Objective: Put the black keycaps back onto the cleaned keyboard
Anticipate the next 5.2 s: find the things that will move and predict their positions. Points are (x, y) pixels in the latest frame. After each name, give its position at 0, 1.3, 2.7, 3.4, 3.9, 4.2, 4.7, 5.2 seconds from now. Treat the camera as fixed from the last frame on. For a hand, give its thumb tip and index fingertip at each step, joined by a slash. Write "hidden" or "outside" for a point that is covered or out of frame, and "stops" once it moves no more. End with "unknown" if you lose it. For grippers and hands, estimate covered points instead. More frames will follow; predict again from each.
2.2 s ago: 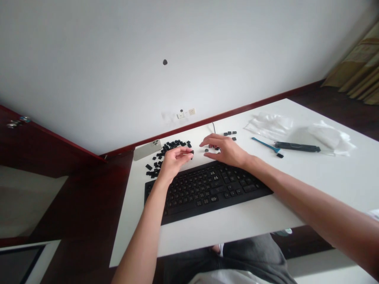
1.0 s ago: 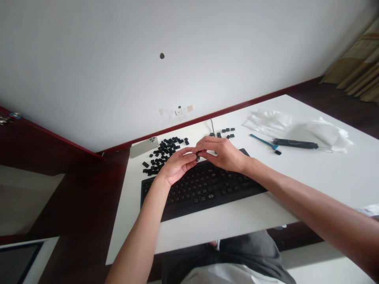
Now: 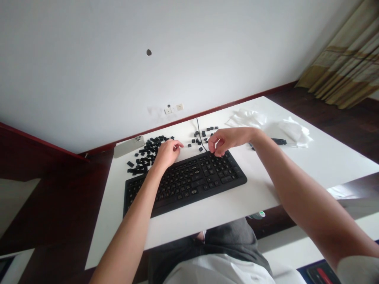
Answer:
small black keycap: (213, 152) (217, 169) (220, 170) (220, 170) hidden hidden hidden hidden
small black keycap: hidden hidden (168, 154) (168, 154) (168, 154) (168, 154) (167, 153) (178, 143)
left hand: (178, 150)/(184, 148) (190, 152)/(195, 153) (213, 173)/(219, 172) (212, 173)/(218, 172) (193, 154)/(198, 154) (163, 145)/(165, 144) (169, 155)/(170, 154) (179, 143)/(181, 143)
right hand: (217, 157)/(213, 154) (218, 169)/(219, 171) (220, 167)/(221, 164) (222, 165)/(222, 166) (211, 150)/(213, 149) (205, 137)/(206, 137) (200, 140)/(202, 141) (190, 146)/(189, 144)

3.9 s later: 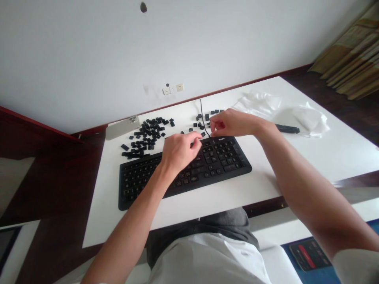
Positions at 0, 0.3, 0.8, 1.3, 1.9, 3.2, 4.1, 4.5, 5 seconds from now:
small black keycap: (167, 138) (167, 138) (166, 137) (179, 126) (185, 132) (228, 113) (220, 110) stops
small black keycap: hidden hidden hidden hidden hidden (163, 131) (162, 134) (167, 136) (175, 138)
left hand: (195, 140)/(200, 140) (162, 128)/(164, 127) (168, 139)/(169, 138) (180, 126)/(182, 126) (187, 130)/(187, 135) (165, 134)/(167, 130) (164, 137)/(165, 136) (174, 136)/(174, 138) (173, 134)/(174, 142)
right hand: (215, 136)/(217, 135) (209, 121)/(211, 121) (204, 124)/(205, 125) (192, 130)/(191, 127) (188, 134)/(186, 131) (228, 114)/(228, 115) (224, 109)/(223, 110) (214, 115)/(212, 117) (202, 127)/(201, 130)

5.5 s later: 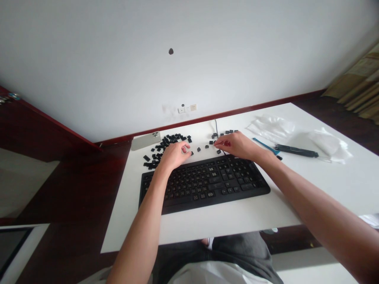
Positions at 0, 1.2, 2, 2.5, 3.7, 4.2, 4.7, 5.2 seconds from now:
wide black keycap: (189, 140) (189, 140) (189, 140) (198, 141) (202, 141) stops
left hand: (190, 153)/(190, 151) (175, 147)/(176, 146) (181, 152)/(184, 151) (185, 152)/(187, 153) (184, 148)/(187, 151) (163, 149)/(163, 151) (166, 163)/(165, 163) (166, 166)/(167, 166)
right hand: (217, 146)/(215, 148) (217, 146)/(215, 148) (195, 138)/(191, 140) (199, 143)/(197, 143) (203, 135)/(200, 138) (198, 139)/(194, 142) (184, 158)/(170, 159) (187, 155)/(174, 156)

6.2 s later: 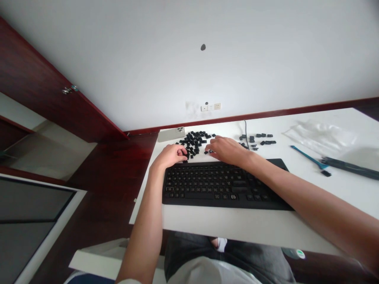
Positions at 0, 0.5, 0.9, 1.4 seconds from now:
left hand: (187, 159)/(186, 156) (187, 160)/(187, 157) (188, 158)/(189, 158) (197, 155)/(198, 151)
right hand: (211, 152)/(206, 151) (209, 153)/(208, 155) (211, 150)/(209, 152) (231, 135)/(226, 133)

